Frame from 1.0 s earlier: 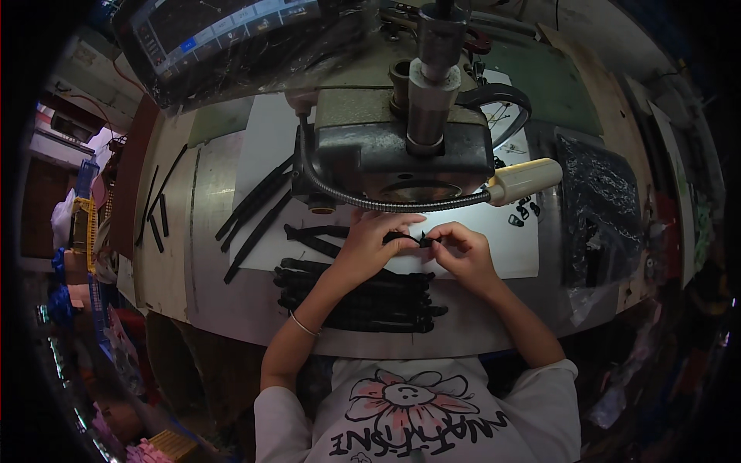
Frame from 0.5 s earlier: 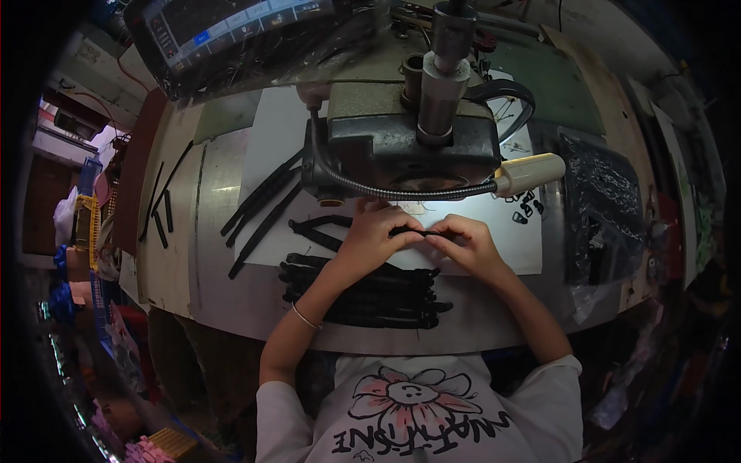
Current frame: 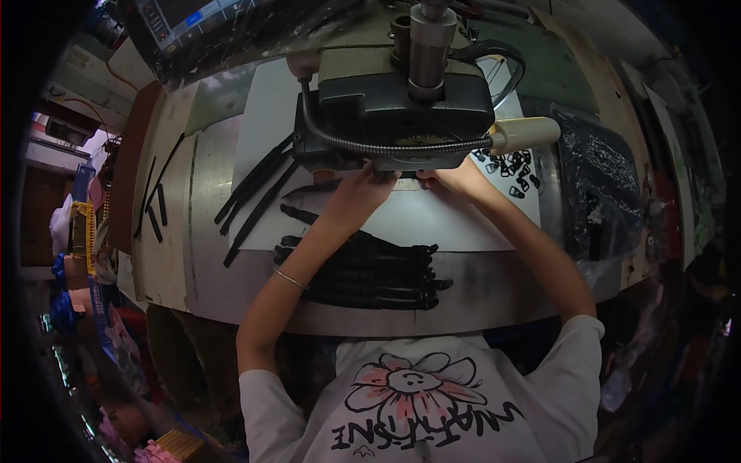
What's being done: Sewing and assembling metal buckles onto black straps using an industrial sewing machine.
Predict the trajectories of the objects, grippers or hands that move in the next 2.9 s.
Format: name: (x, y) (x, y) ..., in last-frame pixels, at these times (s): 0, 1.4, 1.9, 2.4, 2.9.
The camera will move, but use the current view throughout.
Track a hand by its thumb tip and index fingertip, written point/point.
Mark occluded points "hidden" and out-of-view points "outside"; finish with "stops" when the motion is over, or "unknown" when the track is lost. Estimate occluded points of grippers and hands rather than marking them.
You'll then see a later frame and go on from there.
left hand: (383, 184)/(393, 170) (385, 189)/(403, 176) (381, 200)/(404, 176) stops

